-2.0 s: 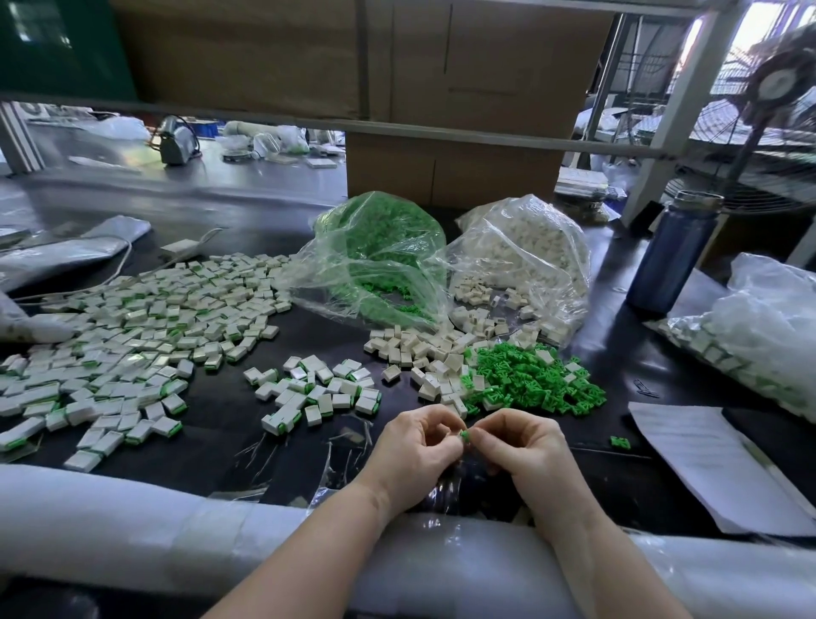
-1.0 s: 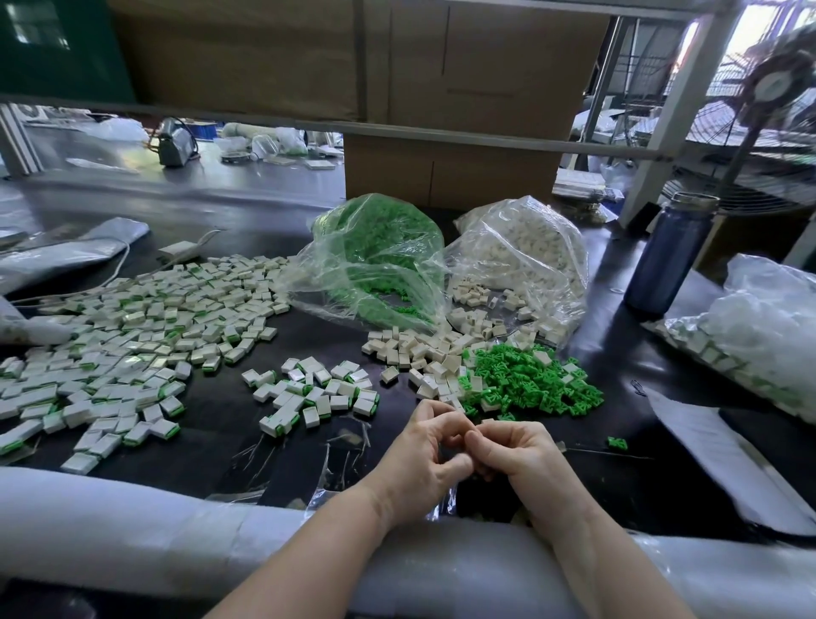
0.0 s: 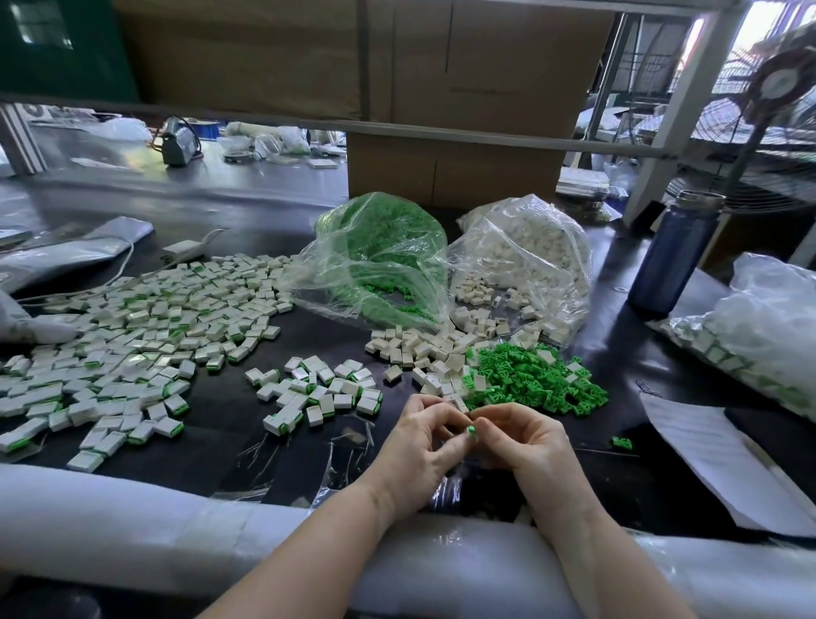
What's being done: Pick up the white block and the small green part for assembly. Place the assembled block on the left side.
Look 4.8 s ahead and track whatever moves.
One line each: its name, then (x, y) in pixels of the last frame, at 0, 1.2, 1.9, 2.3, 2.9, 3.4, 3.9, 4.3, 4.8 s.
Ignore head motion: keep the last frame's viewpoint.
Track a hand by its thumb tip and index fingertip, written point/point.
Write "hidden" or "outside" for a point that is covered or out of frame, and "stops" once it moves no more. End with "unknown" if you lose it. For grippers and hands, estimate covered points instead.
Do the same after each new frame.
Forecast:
white plastic block: (464, 431) hidden (373, 409) stops
small green plastic insert: (471, 430) hidden (382, 414) stops
white plastic block: hidden (453, 414) (448, 433) (454, 438) (456, 426) (463, 434) (464, 446) (466, 452) (467, 429)
left hand: (477, 430)/(475, 428) (414, 408)/(399, 378) (456, 414)/(455, 392) (453, 429)/(458, 422) (459, 423)/(472, 414) (463, 432)/(466, 426) (463, 439)/(475, 439) (467, 447)/(478, 449) (468, 428)/(472, 426)
right hand: (469, 423)/(466, 420) (485, 423)/(488, 427) (467, 435)/(466, 425) (483, 423)/(475, 428) (479, 424)/(472, 418) (469, 436)/(468, 432) (469, 449)/(475, 438) (469, 459)/(476, 448) (475, 425)/(471, 428)

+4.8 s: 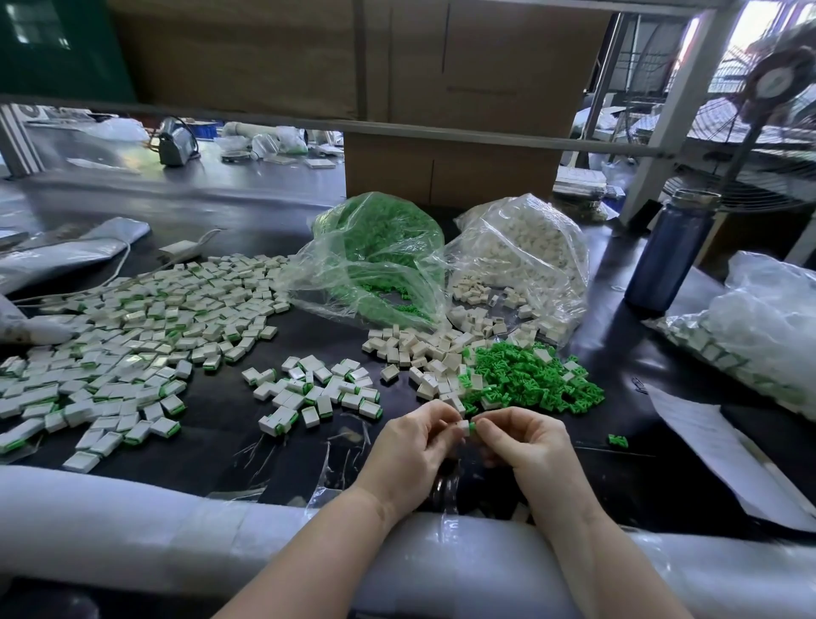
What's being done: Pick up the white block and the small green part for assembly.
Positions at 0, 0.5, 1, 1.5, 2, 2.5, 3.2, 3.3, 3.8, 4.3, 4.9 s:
left hand: (465, 426)/(468, 425) (461, 433)/(469, 435) (464, 432)/(470, 433) (465, 431)/(472, 427) (467, 449)/(484, 441) (469, 453)/(480, 441) (467, 454)/(477, 441) (467, 454)/(476, 443) (469, 457)/(478, 445) (471, 450)/(479, 441) (468, 430)/(470, 427)
right hand: (471, 424)/(467, 427) (463, 438)/(466, 446) (456, 435)/(464, 443) (461, 416)/(446, 421) (458, 431)/(447, 444) (458, 433)/(450, 452) (456, 431)/(448, 448) (456, 431)/(448, 448) (459, 435)/(450, 451) (458, 427)/(449, 447) (466, 424)/(467, 433)

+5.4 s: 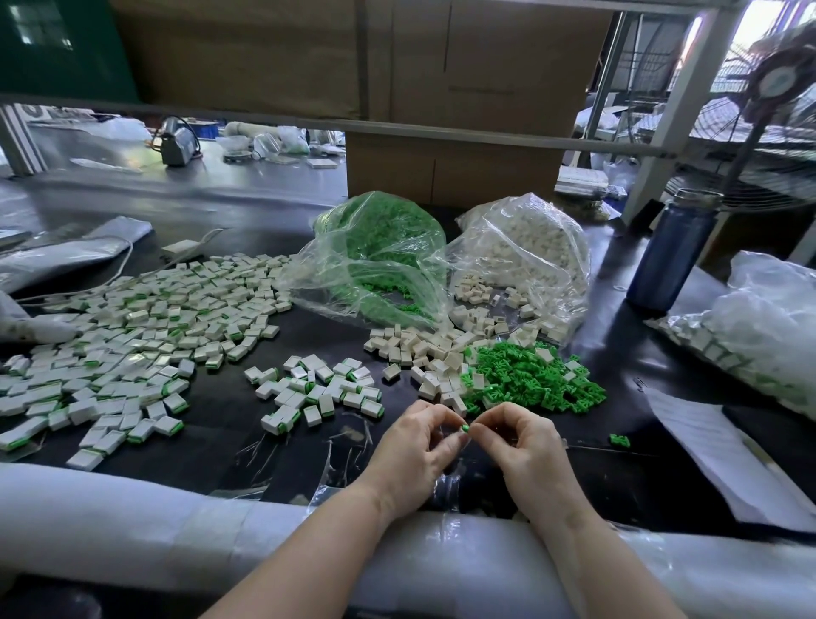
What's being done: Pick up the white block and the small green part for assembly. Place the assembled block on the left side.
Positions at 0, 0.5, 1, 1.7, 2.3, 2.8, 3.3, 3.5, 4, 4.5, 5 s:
white plastic block: (460, 431) (401, 407) (395, 402) (388, 396) stops
small green plastic insert: (465, 429) hidden hidden (394, 402) stops
white plastic block: (459, 406) (459, 406) (459, 406) (460, 417) (457, 435) (446, 427) (451, 426) (455, 432) (463, 434) (460, 435) (460, 428)
left hand: (468, 428)/(468, 422) (403, 402)/(401, 379) (429, 409)/(418, 368) (455, 418)/(458, 393) (445, 411)/(454, 391) (440, 420)/(449, 409) (461, 429)/(460, 417) (462, 432)/(457, 427) (470, 434)/(464, 431) (462, 430)/(465, 427) (464, 426)/(465, 424)
right hand: (465, 426)/(467, 432) (482, 417)/(484, 424) (488, 419)/(480, 413) (483, 416)/(472, 412) (466, 423)/(464, 416) (451, 453)/(443, 446) (474, 423)/(472, 419) (475, 423)/(474, 418) (473, 425)/(473, 419) (468, 433)/(470, 435) (472, 426)/(471, 420)

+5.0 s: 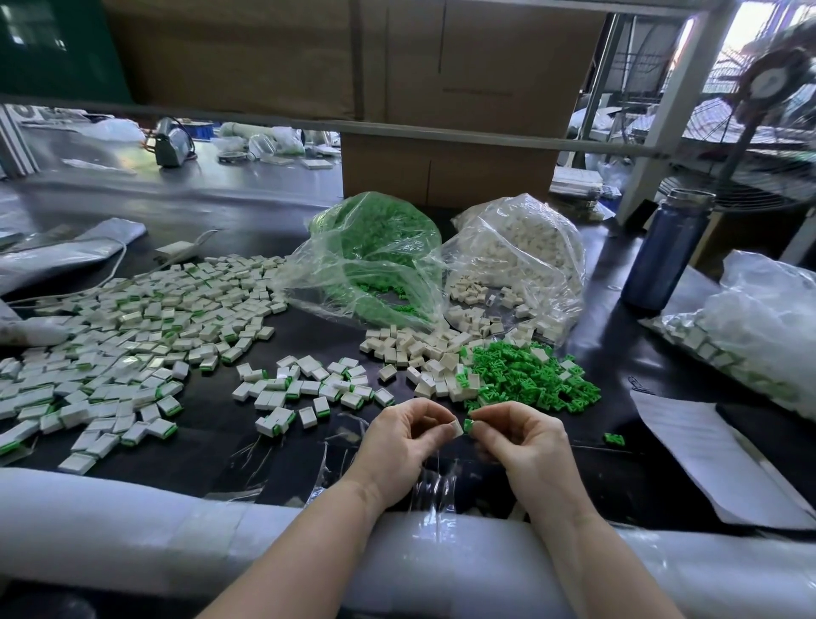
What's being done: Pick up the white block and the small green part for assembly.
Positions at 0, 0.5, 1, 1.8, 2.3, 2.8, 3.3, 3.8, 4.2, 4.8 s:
white plastic block: (455, 429) (458, 437) (456, 436) (461, 457) (461, 445) (458, 436) (459, 455) (453, 440) hidden hidden
small green plastic insert: (468, 425) (463, 434) (461, 435) (466, 453) (466, 443) (466, 434) hidden hidden hidden hidden
left hand: (460, 426)/(460, 424) (460, 432)/(464, 428) (456, 432)/(462, 427) (462, 454)/(467, 453) (465, 443)/(471, 436) (462, 433)/(465, 433) (463, 447)/(464, 443) (461, 438)/(468, 440) (467, 435)/(471, 435) (467, 444)/(477, 437)
right hand: (468, 426)/(466, 420) (461, 436)/(462, 436) (460, 438)/(461, 438) (462, 465)/(467, 450) (458, 446)/(466, 439) (464, 430)/(464, 438) (460, 449)/(463, 462) (454, 440)/(461, 449) (453, 423)/(438, 424) (448, 433)/(435, 439)

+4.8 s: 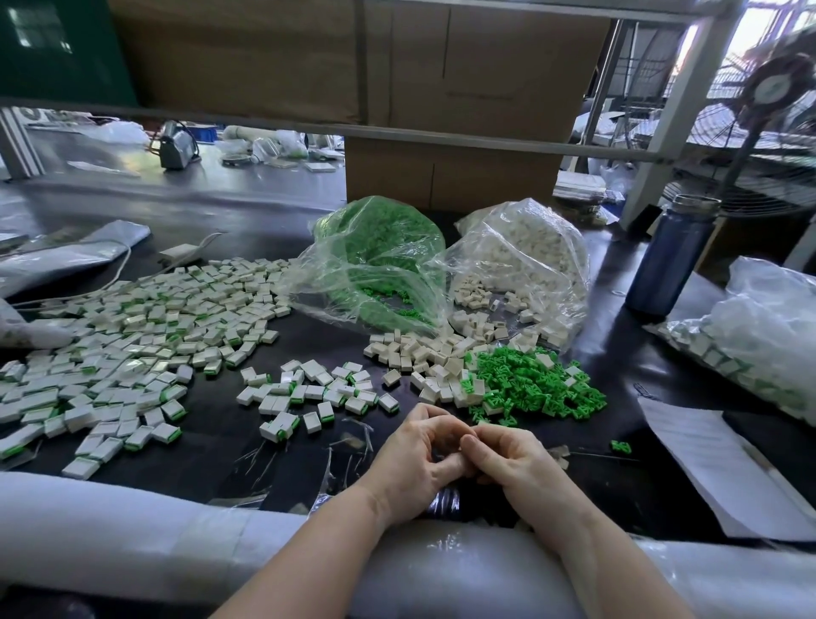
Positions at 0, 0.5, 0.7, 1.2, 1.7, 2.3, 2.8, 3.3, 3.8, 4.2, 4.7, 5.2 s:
left hand: (472, 451)/(483, 444) (474, 460)/(484, 453) (473, 461)/(484, 455) (472, 461)/(482, 454) (473, 463)/(483, 454) (474, 461)/(482, 455) (473, 461)/(480, 455) (472, 438)/(473, 434) (460, 434)/(467, 425) (466, 442)/(465, 432) (472, 452)/(461, 432) (475, 457)/(461, 442)
right hand: (453, 440)/(440, 446) (457, 444)/(445, 458) (458, 447)/(446, 461) (457, 443)/(447, 459) (458, 443)/(449, 459) (458, 444)/(449, 459) (457, 444)/(444, 457) (468, 416)/(446, 436) (453, 449)/(455, 438) (462, 440)/(461, 442) stops

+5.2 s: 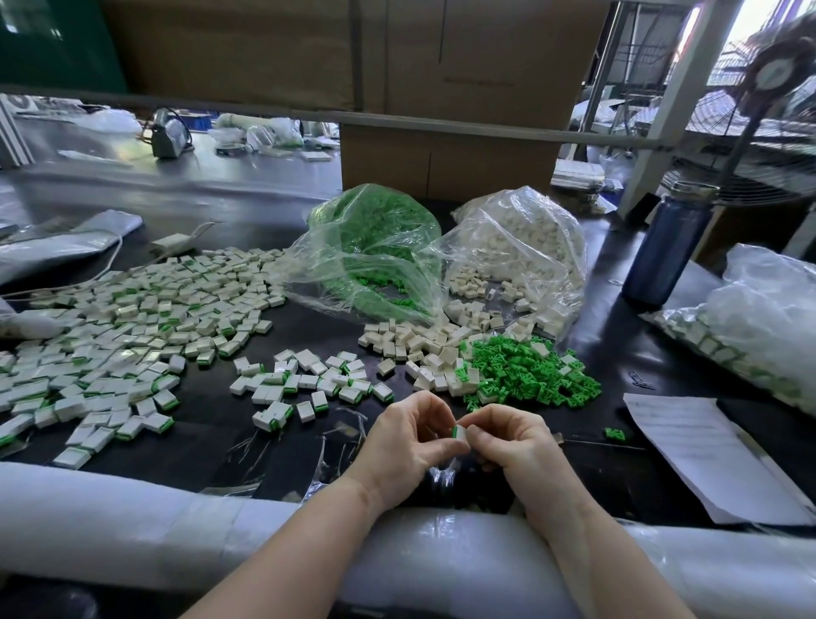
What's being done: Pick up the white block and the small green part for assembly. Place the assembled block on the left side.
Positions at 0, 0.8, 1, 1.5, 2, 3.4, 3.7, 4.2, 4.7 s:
white plastic block: (460, 433) (464, 431) (467, 432) (464, 428) (397, 396) (381, 391) stops
small green plastic insert: (455, 431) (458, 431) (445, 424) (417, 406) (392, 390) (388, 398) stops
small green plastic insert: hidden hidden hidden hidden (503, 410) (500, 410) (499, 420) (490, 415) (481, 410)
left hand: (469, 445)/(455, 429) (469, 440)/(457, 429) (464, 430)/(460, 427) (456, 423)/(453, 430) (394, 394)/(399, 383) (453, 423)/(452, 419) (449, 430)/(458, 422) (454, 435)/(459, 430) (448, 424)/(448, 415)
right hand: (461, 430)/(453, 432) (468, 423)/(456, 425) (467, 423)/(459, 424) (465, 422)/(458, 418) (513, 405)/(509, 402) (515, 423)/(500, 393) (501, 415)/(500, 406) (499, 412)/(501, 410) (480, 415)/(472, 405)

